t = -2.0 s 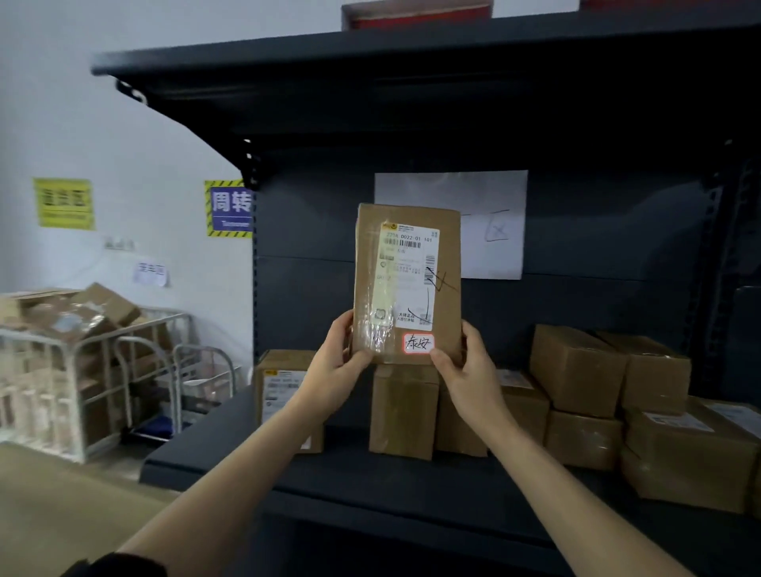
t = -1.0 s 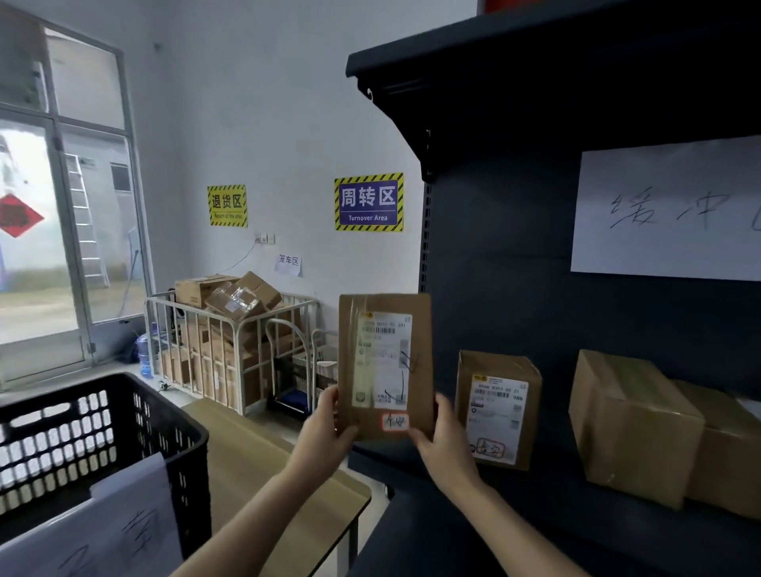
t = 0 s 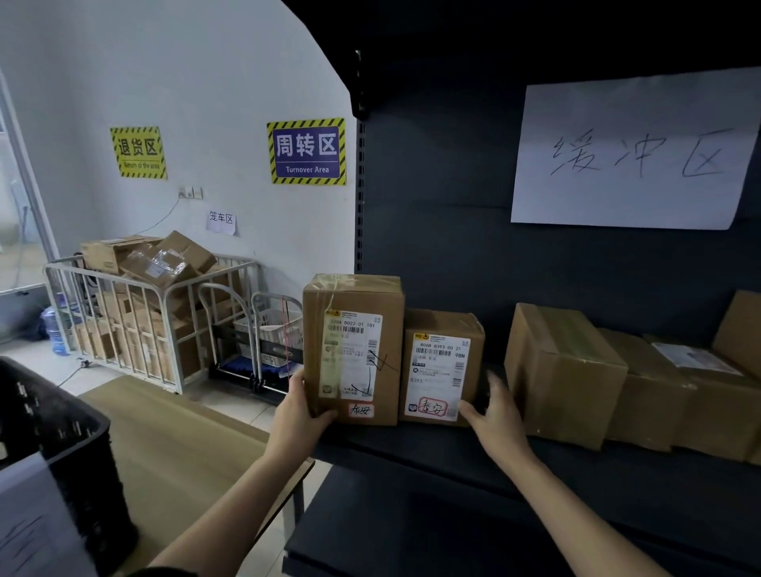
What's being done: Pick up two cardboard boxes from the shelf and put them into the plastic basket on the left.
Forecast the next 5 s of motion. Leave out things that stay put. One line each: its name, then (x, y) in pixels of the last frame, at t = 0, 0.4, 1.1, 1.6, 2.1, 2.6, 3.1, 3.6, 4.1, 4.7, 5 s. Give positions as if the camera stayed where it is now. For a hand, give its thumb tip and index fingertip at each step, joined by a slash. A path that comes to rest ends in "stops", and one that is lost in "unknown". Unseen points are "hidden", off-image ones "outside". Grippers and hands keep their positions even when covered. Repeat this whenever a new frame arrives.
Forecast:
tall cardboard box with scribbled label: (353, 350) (352, 350) (310, 349) (193, 380) outside outside outside hidden outside outside outside
small cardboard box with white label: (442, 366) (440, 366) (419, 356) (329, 376) (147, 377) outside outside outside outside outside outside
left hand: (334, 413)/(312, 373) (331, 415)/(317, 378) (291, 425)/(274, 383) (179, 476)/(149, 426) outside outside unknown
right hand: (453, 402)/(480, 368) (451, 400)/(463, 367) (434, 390)/(438, 351) (348, 405)/(351, 370) (172, 404)/(179, 366) outside outside outside outside outside outside

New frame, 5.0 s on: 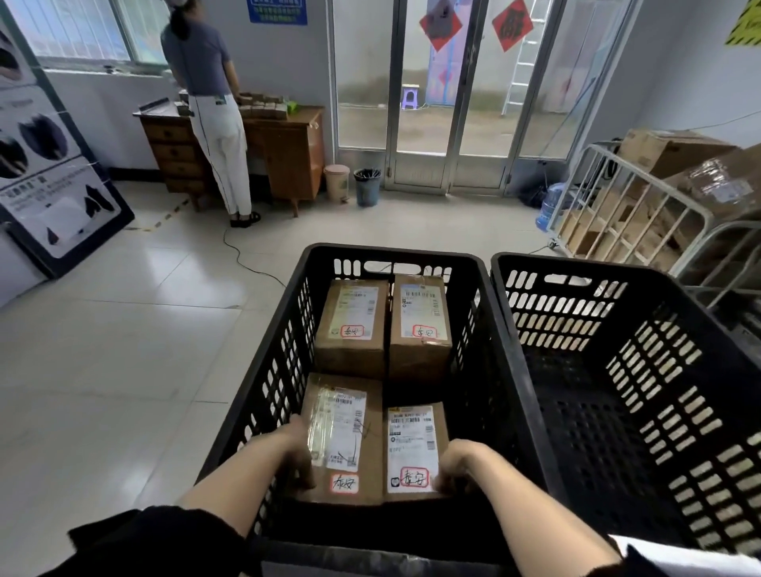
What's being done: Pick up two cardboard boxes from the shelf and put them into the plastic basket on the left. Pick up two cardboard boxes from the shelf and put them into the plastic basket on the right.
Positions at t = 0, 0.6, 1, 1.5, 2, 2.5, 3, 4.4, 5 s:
left hand: (302, 490)/(299, 437) (320, 482)/(315, 409) (320, 486)/(337, 401) (320, 486)/(339, 402) (346, 478)/(348, 400) (361, 451)/(356, 378) (460, 482)/(460, 395) unknown
right hand: (435, 490)/(444, 482) (422, 473)/(432, 412) (422, 462)/(403, 418) (423, 456)/(402, 417) (412, 462)/(400, 409) (403, 451)/(417, 384) (495, 487)/(534, 410) unknown

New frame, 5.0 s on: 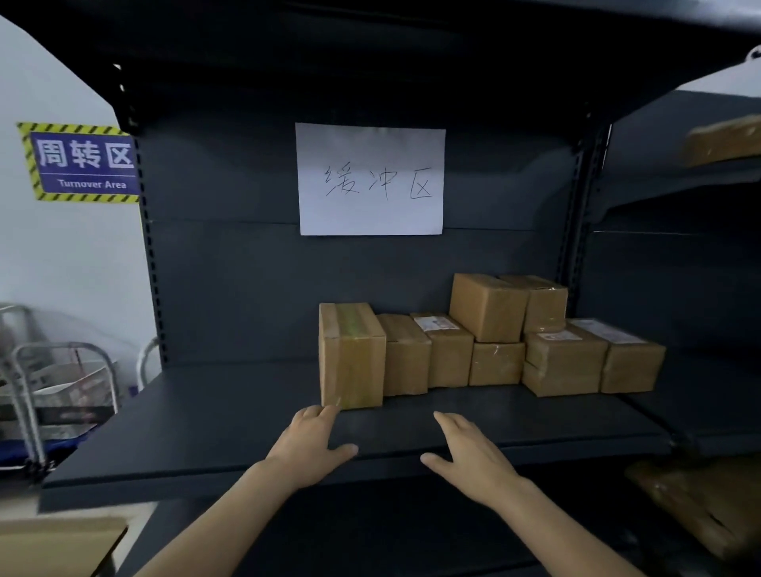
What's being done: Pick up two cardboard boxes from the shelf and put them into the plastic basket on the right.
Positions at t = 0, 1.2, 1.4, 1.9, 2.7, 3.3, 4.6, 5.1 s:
tall cardboard box with greenish tape: (352, 355) (310, 344) (295, 348) (283, 362) (277, 346) stops
small cardboard box with yellow-tinted label: (404, 353) (404, 353) (404, 353) (404, 353) (404, 353) (404, 353) (365, 358) (380, 342)
left hand: (358, 440)/(341, 396) (287, 353)/(272, 337) (268, 371)/(252, 359) (248, 348)/(248, 361) (247, 406)/(234, 357) (316, 387)/(289, 352) (356, 360)/(342, 352) (367, 370)/(352, 351)
right hand: (419, 448)/(432, 401) (327, 360)/(327, 329) (309, 362)/(303, 331) (309, 345)/(316, 346) (297, 401)/(309, 361) (339, 373)/(355, 334) (387, 347)/(392, 327) (397, 363)/(406, 347)

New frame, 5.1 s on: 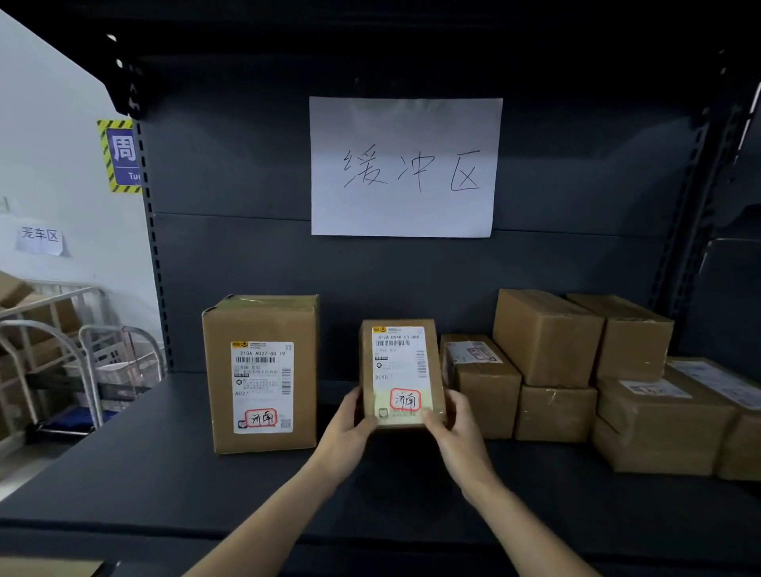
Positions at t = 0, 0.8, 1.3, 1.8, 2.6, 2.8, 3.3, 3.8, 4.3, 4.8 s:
tall cardboard box with greenish tape: (263, 374) (263, 374) (263, 374) (265, 374) (233, 371) (187, 401) outside hidden hidden hidden
small cardboard box with yellow-tinted label: (402, 372) (393, 399) (363, 390) (359, 384) (344, 381) (318, 397) (173, 478) outside hidden hidden
left hand: (377, 414)/(363, 383) (345, 454)/(330, 399) (231, 466)/(223, 422) (230, 449)/(215, 392) (208, 452)/(181, 390) (162, 498)/(126, 427) outside unknown
right hand: (417, 408)/(433, 386) (411, 444)/(425, 392) (374, 433)/(390, 382) (367, 426)/(383, 377) (356, 428)/(367, 375) (336, 442)/(342, 385) (205, 532)/(204, 464) outside unknown

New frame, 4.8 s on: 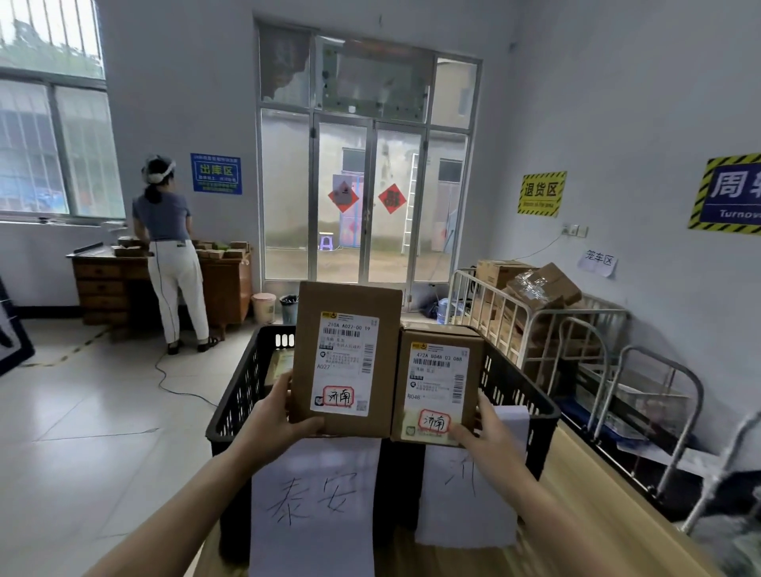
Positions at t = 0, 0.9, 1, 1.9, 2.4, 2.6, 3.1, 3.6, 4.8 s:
tall cardboard box with greenish tape: (346, 359) (427, 307) (431, 306) (428, 341) (424, 366) (421, 370) (419, 373) (421, 370) (437, 368)
small cardboard box with yellow-tinted label: (436, 385) (484, 328) (487, 327) (464, 363) (455, 389) (451, 389) (446, 393) (448, 386) (448, 386)
left hand: (323, 421)/(307, 367) (407, 354)/(391, 322) (413, 353)/(397, 321) (408, 360)/(398, 354) (405, 389)/(392, 381) (402, 392)/(389, 385) (400, 394)/(386, 389) (420, 399)/(403, 385) (439, 384)/(423, 374)
right hand: (447, 422)/(455, 382) (492, 349)/(499, 326) (495, 347)/(503, 325) (474, 369)/(480, 367) (465, 395)/(471, 393) (459, 396)/(465, 394) (455, 399)/(458, 398) (444, 398)/(445, 384) (457, 384)/(458, 373)

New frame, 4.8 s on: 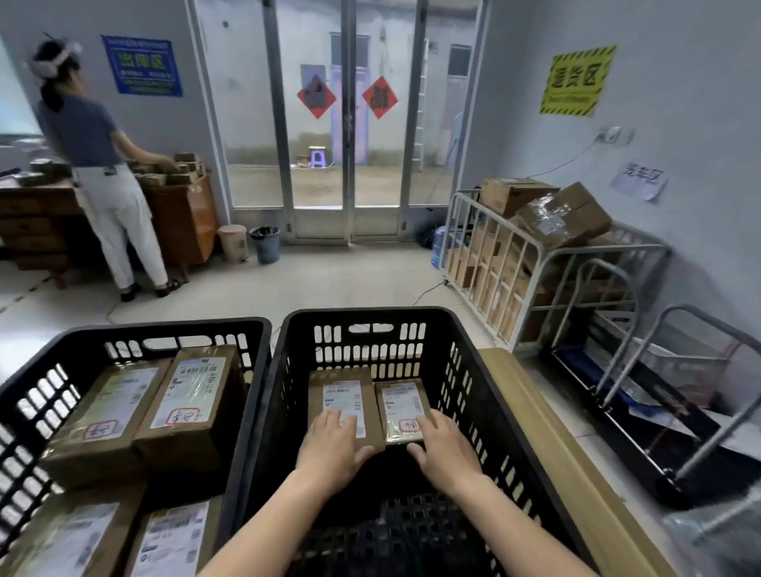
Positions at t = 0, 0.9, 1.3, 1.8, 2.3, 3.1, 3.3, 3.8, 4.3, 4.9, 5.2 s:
left hand: (373, 440)/(352, 411) outside unknown
right hand: (407, 437)/(415, 409) outside unknown

